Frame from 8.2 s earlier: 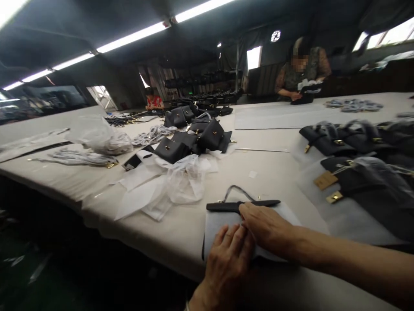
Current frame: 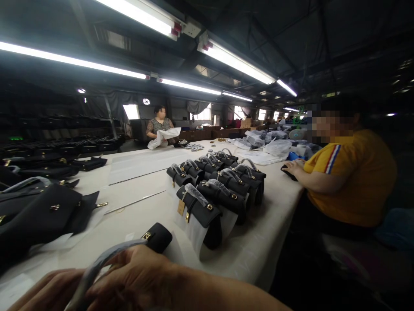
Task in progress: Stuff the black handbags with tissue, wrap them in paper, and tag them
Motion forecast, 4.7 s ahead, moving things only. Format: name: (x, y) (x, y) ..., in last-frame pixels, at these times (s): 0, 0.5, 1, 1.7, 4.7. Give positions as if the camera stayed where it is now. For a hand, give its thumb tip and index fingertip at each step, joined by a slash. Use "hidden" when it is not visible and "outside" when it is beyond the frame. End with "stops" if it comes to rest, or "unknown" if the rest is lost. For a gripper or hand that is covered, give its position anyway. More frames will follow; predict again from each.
black handbag with wrapped handle: (133, 263) (149, 278) (168, 255) (165, 180) (165, 180)
right hand: (83, 305)/(90, 287) outside outside outside unknown

